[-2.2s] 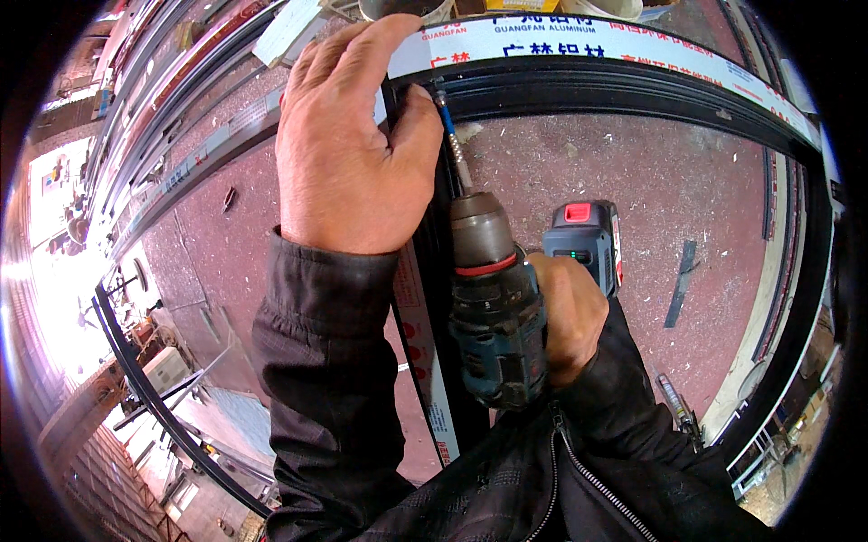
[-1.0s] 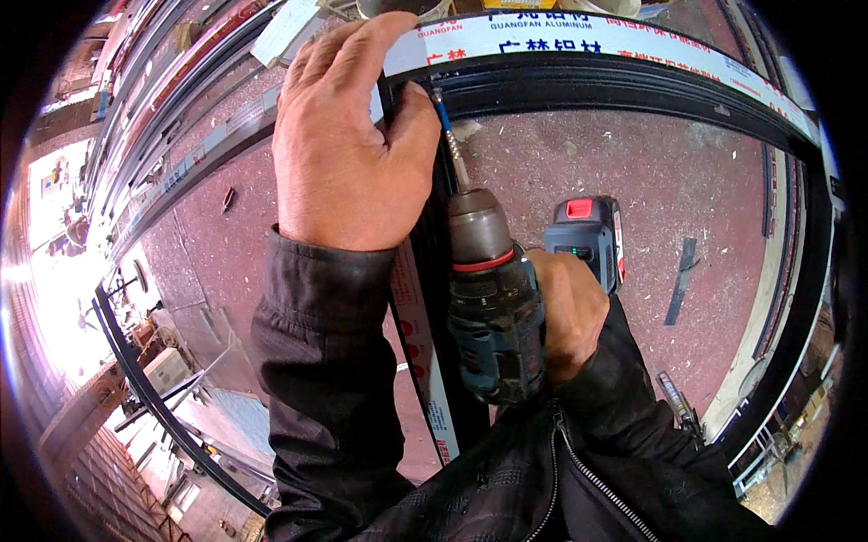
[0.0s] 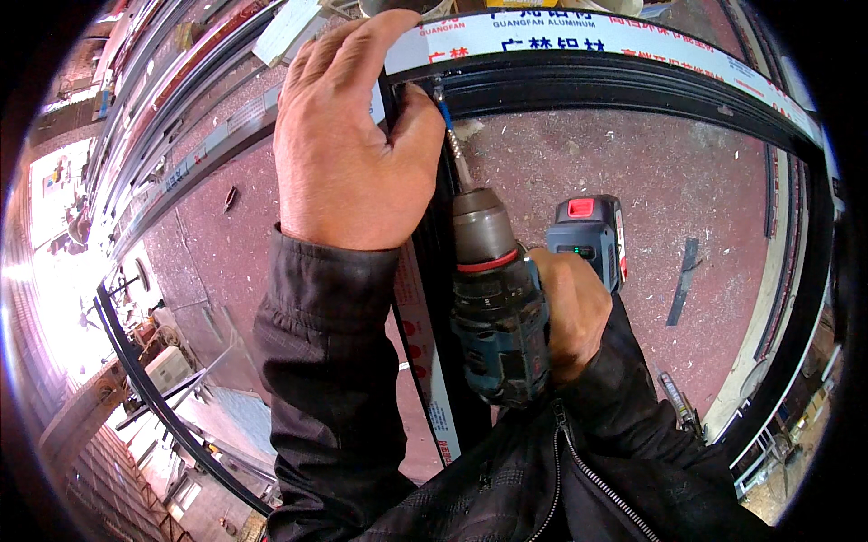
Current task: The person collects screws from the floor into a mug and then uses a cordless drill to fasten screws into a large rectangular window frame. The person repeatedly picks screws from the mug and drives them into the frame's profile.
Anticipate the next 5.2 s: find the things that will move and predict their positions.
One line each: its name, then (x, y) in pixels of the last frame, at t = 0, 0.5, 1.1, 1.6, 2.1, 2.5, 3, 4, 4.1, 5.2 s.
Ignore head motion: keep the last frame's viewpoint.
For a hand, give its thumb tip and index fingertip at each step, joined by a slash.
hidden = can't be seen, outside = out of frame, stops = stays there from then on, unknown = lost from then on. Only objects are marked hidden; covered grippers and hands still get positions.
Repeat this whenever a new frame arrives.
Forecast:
cordless drill: (502, 298) (502, 297) (500, 295) (502, 289) (504, 283) (509, 283) (539, 304) (574, 300) (575, 300) (580, 292)
left hand: (417, 86)/(430, 16) (415, 84)/(427, 15) (413, 80)/(422, 14) (405, 80)/(415, 17) (417, 83)/(430, 15) (423, 89)/(431, 16) (408, 94)/(430, 16) (390, 113)/(344, 126) (390, 112)/(345, 126) (403, 121)/(351, 116)
right hand: (521, 293)/(528, 258) (525, 291)/(531, 255) (530, 287)/(533, 252) (529, 285)/(532, 248) (529, 280)/(534, 243) (528, 281)/(534, 242) (536, 308)/(539, 263) (570, 324)/(583, 284) (571, 323)/(583, 283) (570, 321)/(592, 277)

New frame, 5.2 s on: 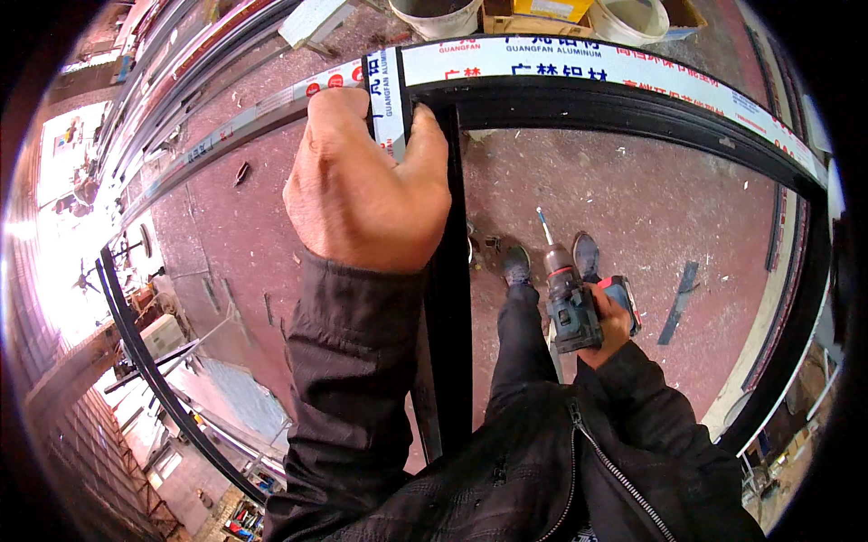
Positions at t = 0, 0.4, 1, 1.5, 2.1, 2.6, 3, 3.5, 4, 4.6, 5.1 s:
cordless drill: (571, 298) (569, 298) (574, 299) (591, 294) (589, 286) (618, 250) (645, 245) (664, 264) (653, 263) (639, 271) (645, 269)
left hand: (419, 122)/(373, 112) (418, 128)/(377, 111) (415, 122)/(373, 110) (417, 116)/(370, 102) (393, 117)/(351, 105) (539, 153)/(526, 111) (810, 189)/(817, 177) unknown
right hand: (559, 325)/(584, 285) (561, 324)/(581, 287) (565, 327)/(586, 287) (585, 327)/(605, 286) (598, 323)/(611, 275) (625, 277)/(630, 240) (650, 276)/(655, 245) (662, 289)/(671, 268) (652, 287)/(660, 269) (634, 289)/(648, 273) (641, 293)/(654, 274)

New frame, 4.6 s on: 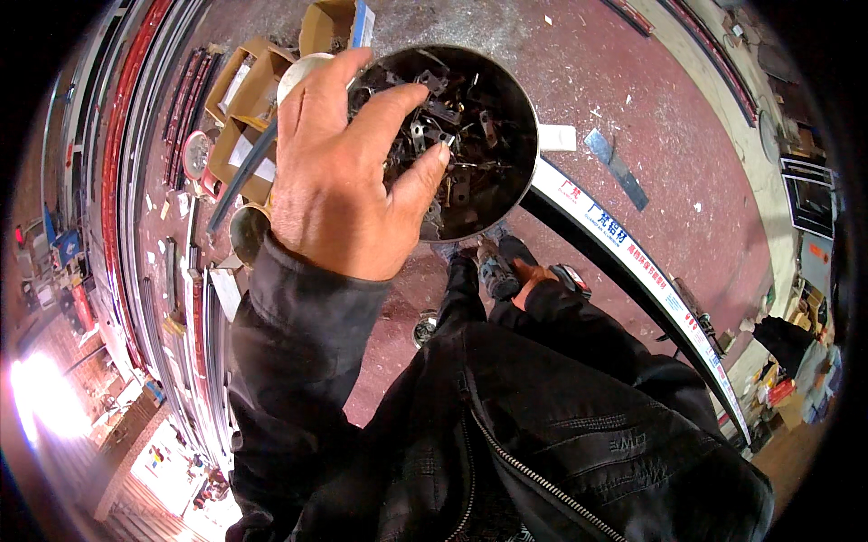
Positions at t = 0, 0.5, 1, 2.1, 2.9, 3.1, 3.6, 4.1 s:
cordless drill: (499, 275) (500, 272) (501, 275) (504, 270) (500, 270) (499, 264) (474, 327) (479, 380)
small screw: hidden hidden hidden hidden (300, 238) (365, 329) (371, 395) (349, 427)
left hand: (414, 154)/(415, 100) (425, 182)/(422, 159) (399, 143)/(397, 122) (411, 131)/(402, 120) (300, 262)/(275, 253) (346, 341)/(342, 339) (367, 398)/(373, 390) (343, 435)/(357, 424)
right hand: (505, 292)/(511, 262) (510, 292)/(515, 258) (514, 294)/(522, 262) (516, 290)/(521, 255) (512, 284)/(510, 257) (499, 268)/(490, 257) (489, 343)/(472, 319) (471, 392)/(458, 372)

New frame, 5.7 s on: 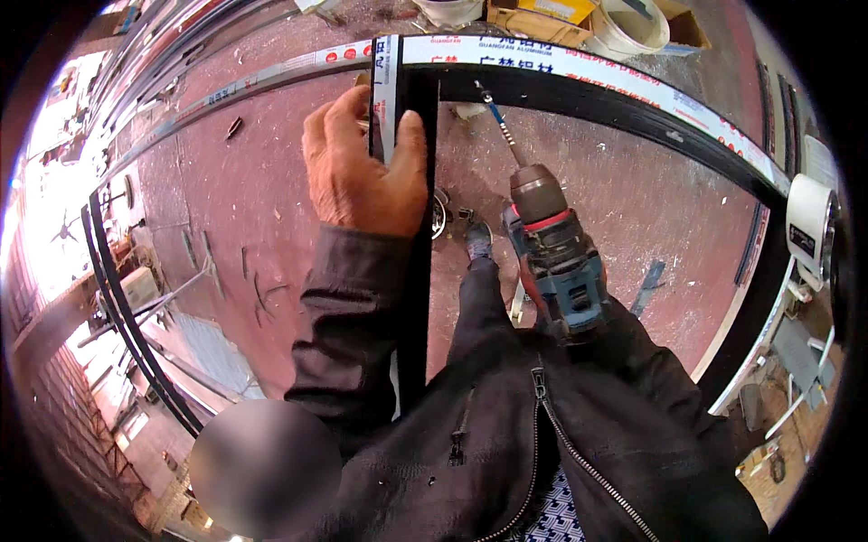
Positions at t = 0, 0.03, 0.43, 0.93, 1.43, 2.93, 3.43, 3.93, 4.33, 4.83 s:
cordless drill: (556, 253) (551, 252) (490, 241) (477, 233) (463, 231) (451, 233) stops
small screw: (479, 85) (474, 85) (449, 84) (446, 74) (437, 67) (430, 74) stops
left hand: (405, 119)/(368, 95) (409, 116)/(370, 91) (412, 99)/(381, 84) (397, 85)/(378, 67) (418, 26)/(394, 17) (422, 37)/(407, 22) (418, 38)/(407, 22) (419, 38)/(418, 27) stops
right hand: (522, 272)/(530, 231) (517, 272)/(527, 228) (469, 264)/(477, 220) (465, 234)/(465, 207) (461, 238)/(457, 204) (477, 238)/(481, 210) (481, 237)/(484, 217) (482, 238)/(487, 221) stops

